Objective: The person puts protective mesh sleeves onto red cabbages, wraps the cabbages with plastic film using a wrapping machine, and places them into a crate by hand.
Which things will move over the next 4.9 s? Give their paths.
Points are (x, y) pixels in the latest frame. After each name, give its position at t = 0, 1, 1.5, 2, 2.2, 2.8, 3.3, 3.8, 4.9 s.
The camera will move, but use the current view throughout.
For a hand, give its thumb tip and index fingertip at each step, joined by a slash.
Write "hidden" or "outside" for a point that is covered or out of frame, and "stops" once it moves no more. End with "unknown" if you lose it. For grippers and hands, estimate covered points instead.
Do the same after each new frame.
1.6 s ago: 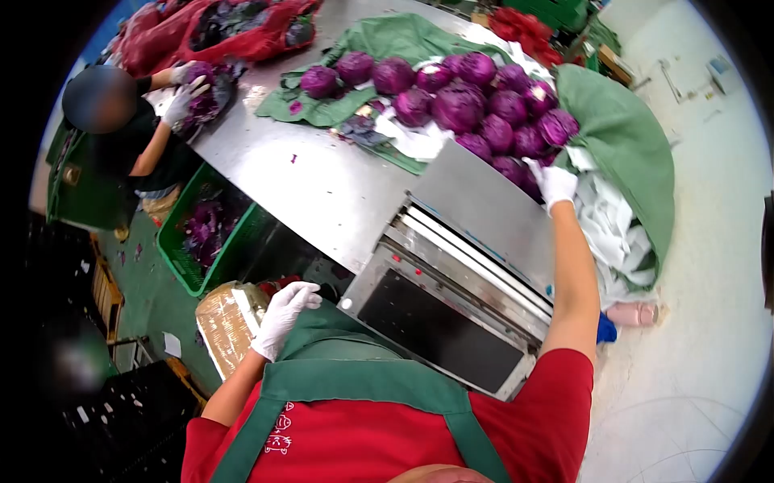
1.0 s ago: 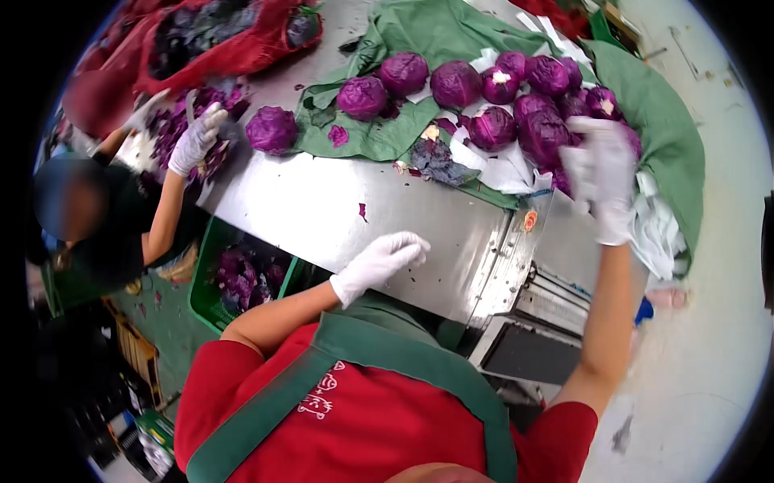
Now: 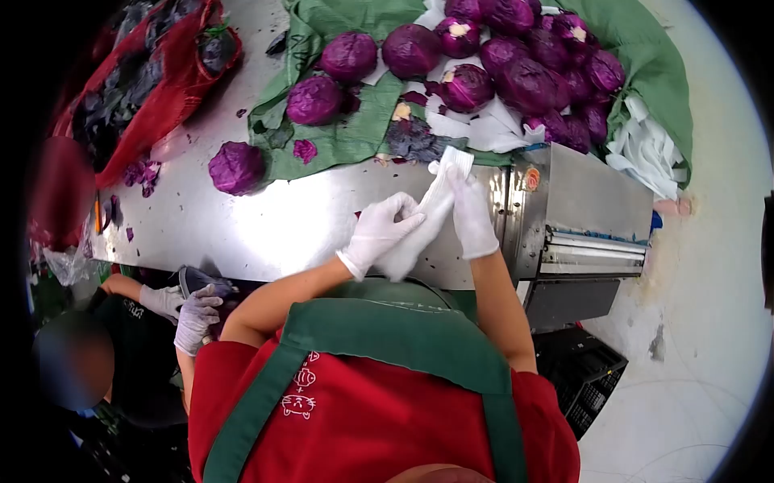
red cabbage: (237, 168) (237, 168) (237, 168) (268, 209) (319, 242) (403, 244) (394, 243) (404, 267) (443, 181)
white foam mesh sleeve: (426, 215) (351, 246) (240, 167) (284, 215) (322, 243) (405, 243) (394, 242) (400, 261) (442, 182)
left hand: (416, 215)/(407, 215) (270, 207)/(269, 202) (200, 193)/(199, 188) (227, 208)/(255, 189) (281, 226)/(299, 215) (371, 207)/(384, 204) (372, 213)/(386, 215) (359, 209)/(377, 204) (380, 205)/(369, 184)
right hand: (444, 168)/(437, 164) (288, 206)/(289, 208) (243, 136)/(261, 133) (290, 181)/(282, 172) (332, 206)/(322, 221) (439, 224)/(429, 213) (423, 206)/(411, 205) (430, 223)/(405, 228) (405, 166)/(398, 170)

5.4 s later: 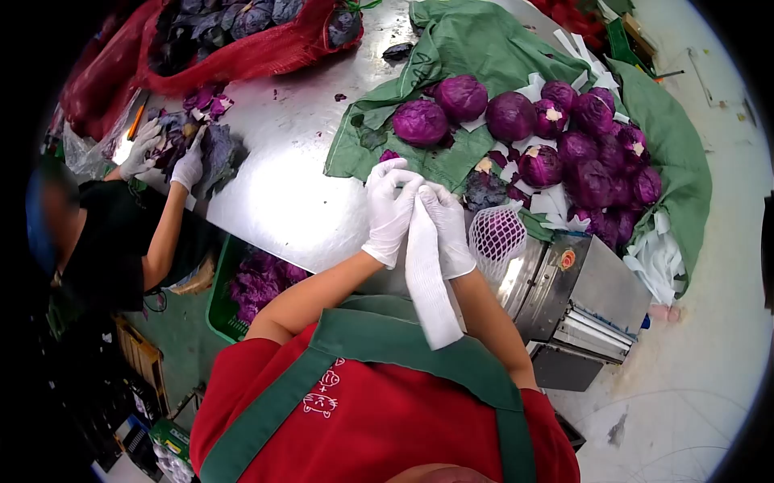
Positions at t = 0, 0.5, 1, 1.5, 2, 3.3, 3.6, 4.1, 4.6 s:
red cabbage: (420, 123) (420, 123) (419, 173) (414, 260) (446, 293) (498, 238) stops
white foam mesh sleeve: (428, 268) (419, 153) (407, 203) (405, 260) (443, 290) (499, 239) stops
white foam mesh sleeve: hidden hidden hidden hidden hidden (578, 229) (497, 260) (426, 234) (463, 101)
left hand: (414, 175)/(412, 175) (378, 123)/(386, 138) (374, 148)/(396, 154) (364, 204)/(416, 227) (457, 221)/(469, 233) (570, 239)/(560, 251) (487, 222)/(475, 174) (433, 156)/(430, 160) (458, 72)/(448, 66)
right hand: (422, 188)/(416, 184) (447, 132)/(459, 139) (445, 185)/(447, 181) (455, 251)/(435, 257) (489, 255)/(450, 246) (567, 264)/(555, 250) (504, 222)/(490, 228) (451, 174)/(444, 180) (486, 114)/(476, 118)

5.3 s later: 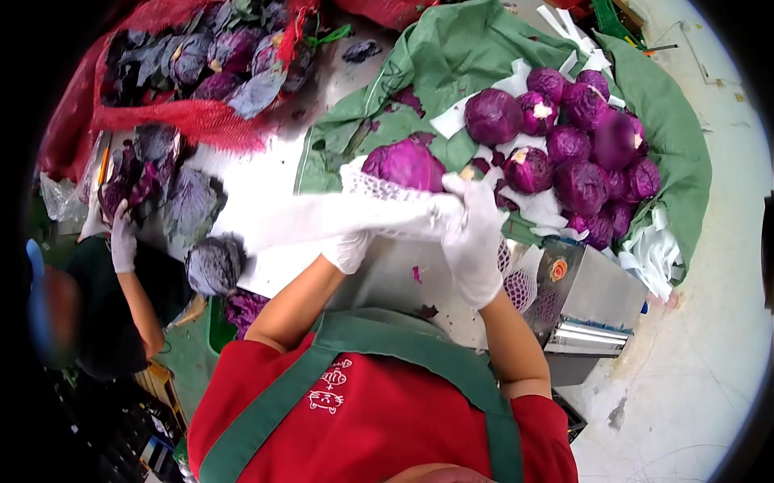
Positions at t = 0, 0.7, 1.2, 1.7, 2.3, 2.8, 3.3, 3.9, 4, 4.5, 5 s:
red cabbage: (403, 178) (416, 346) (417, 297) (429, 251) (423, 245) stops
red cabbage: (492, 116) (492, 116) (492, 116) (492, 116) (492, 116) (492, 116) (492, 116) (488, 123) (479, 139) (418, 315) (453, 310)
white foam mesh sleeve: (381, 210) (420, 349) (417, 302) (429, 250) (423, 245) stops
white foam mesh sleeve: hidden hidden hidden (544, 211) (488, 275) (431, 258) (488, 201) (489, 132) (471, 162) (416, 320) (445, 298)
left hand: (360, 162)/(387, 154) (340, 286)/(380, 295) (406, 253)/(425, 255) (459, 206)/(456, 212) (493, 222)/(492, 207) (495, 206)/(486, 189) (481, 213)/(483, 210) (460, 91)/(472, 96) (436, 96)/(462, 110) (374, 225)/(425, 256) (397, 246)/(425, 213)
right hand: (449, 201)/(451, 181) (464, 299)/(437, 286) (451, 253)/(439, 247) (516, 201)/(525, 206) (516, 259)/(498, 263) (500, 206)/(505, 185) (539, 182)/(534, 186) (522, 137)/(513, 132) (517, 160)/(517, 148) (473, 349)/(448, 357) (495, 271)/(463, 265)

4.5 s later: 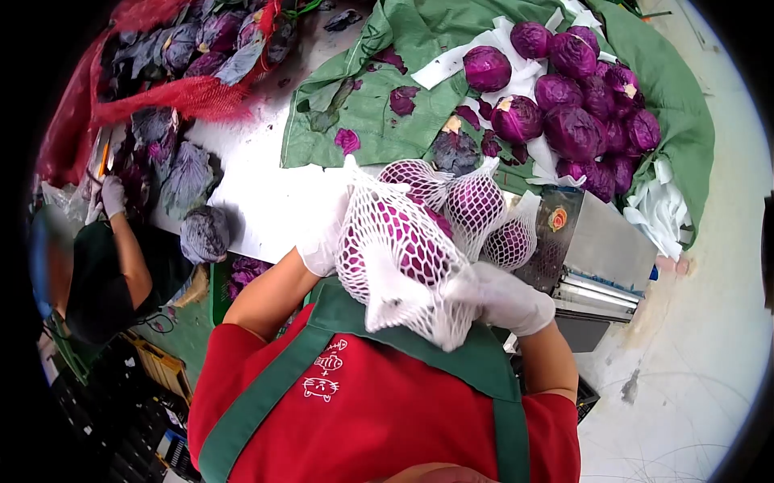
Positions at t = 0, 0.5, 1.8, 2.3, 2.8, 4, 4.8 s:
red cabbage: (397, 251) (435, 244) (426, 128) stops
red cabbage: (486, 69) (486, 69) (486, 69) (486, 69) (482, 80) (453, 225) (446, 248)
white foam mesh sleeve: (397, 260) (430, 234) (425, 128) stops
white foam mesh sleeve: hidden hidden (448, 209) (498, 143) (482, 69) (449, 225) (445, 248)
left hand: (349, 164)/(402, 190) (356, 160)/(387, 131) (429, 121)/(437, 120) (471, 98)/(469, 99) (469, 53)/(480, 54) (487, 172)/(497, 164) (480, 140)/(489, 140)
right hand: (453, 280)/(428, 293) (475, 199)/(439, 191) (449, 169)/(443, 175) (521, 121)/(498, 116) (503, 51)/(505, 41) (508, 178)/(487, 162) (506, 51)/(518, 53)

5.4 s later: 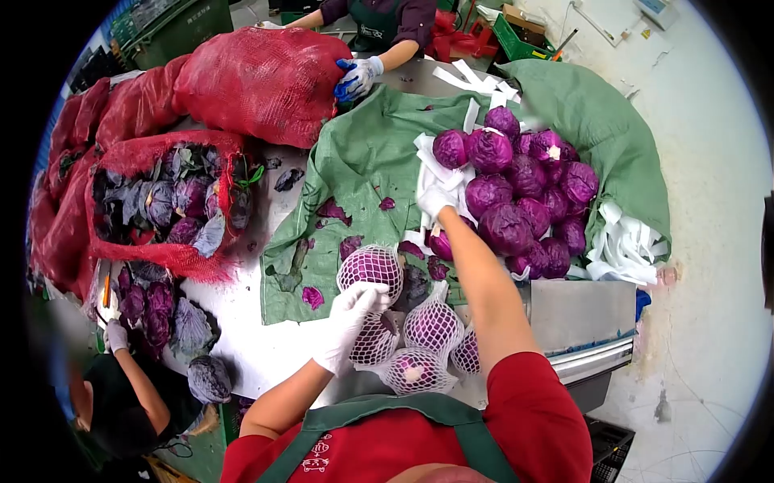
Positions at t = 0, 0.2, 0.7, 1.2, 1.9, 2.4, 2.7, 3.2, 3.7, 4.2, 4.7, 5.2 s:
red cabbage: (447, 240) (447, 240) (447, 240) (447, 240) (444, 255) (387, 381) (381, 406) (425, 323) (427, 292) (425, 285) stops
white foam mesh sleeve: (433, 187) (417, 229) (463, 383) (431, 310) (449, 244) (386, 399) (389, 413) (427, 337) (422, 300) (419, 291) stops
white foam mesh sleeve: hidden hidden hidden hidden hidden hidden hidden hidden (439, 174) (416, 354) (299, 394) (272, 320)
left hand: (373, 289)/(386, 288) (350, 273)/(343, 250) (438, 312)/(440, 307) (431, 283)/(429, 271) (427, 214)/(431, 196) (339, 327)/(389, 345) (338, 352)/(375, 357) (416, 299)/(424, 276) (447, 260)/(439, 232) (363, 282)/(371, 275) (298, 319)/(298, 317) (297, 302)/(299, 287)
right hand: (420, 196)/(424, 194) (426, 235)/(418, 234) (442, 313)/(434, 302) (473, 304)/(474, 300) (482, 258)/(464, 259) (424, 404)/(406, 399) (433, 359)/(401, 358) (441, 289)/(432, 274) (422, 183)/(437, 167) (401, 307)/(394, 314) (306, 318)/(302, 308) (303, 272)/(305, 281)

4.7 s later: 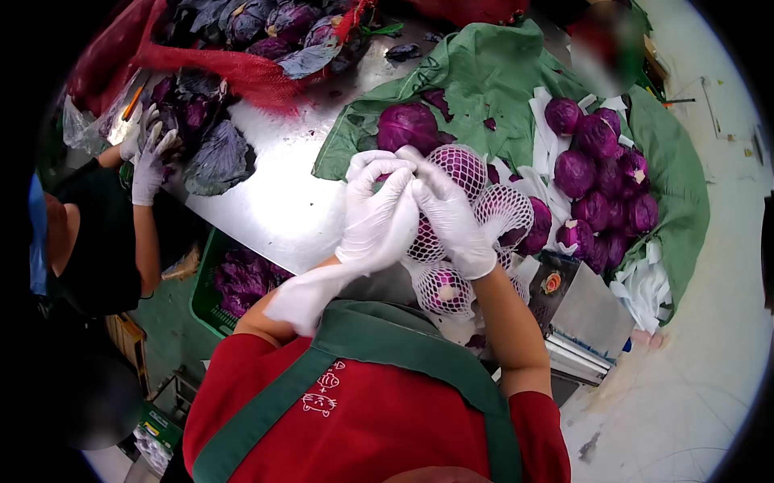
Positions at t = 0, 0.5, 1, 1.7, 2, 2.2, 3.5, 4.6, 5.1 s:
red cabbage: (408, 129) (408, 129) (408, 129) (408, 129) (408, 129) (408, 129) (408, 129) (395, 217) (414, 305)
white foam mesh sleeve: (357, 260) (357, 167) (371, 159) (405, 122) (395, 115) (418, 109) (446, 151) (395, 243) (412, 287)
left hand: (404, 175)/(407, 173) (401, 159)/(406, 147) (410, 166)/(415, 158) (341, 133)/(357, 143) (363, 133)/(370, 129) (360, 121)/(325, 86) (418, 200)/(429, 190) (333, 163)/(383, 172) (352, 204)/(385, 208)
right hand: (416, 178)/(409, 167) (426, 134)/(420, 143) (432, 157)/(432, 156) (430, 109)/(436, 110) (414, 112)/(408, 113) (424, 113)/(431, 124) (467, 152)/(459, 153) (482, 205)/(455, 200) (446, 266)/(417, 261)

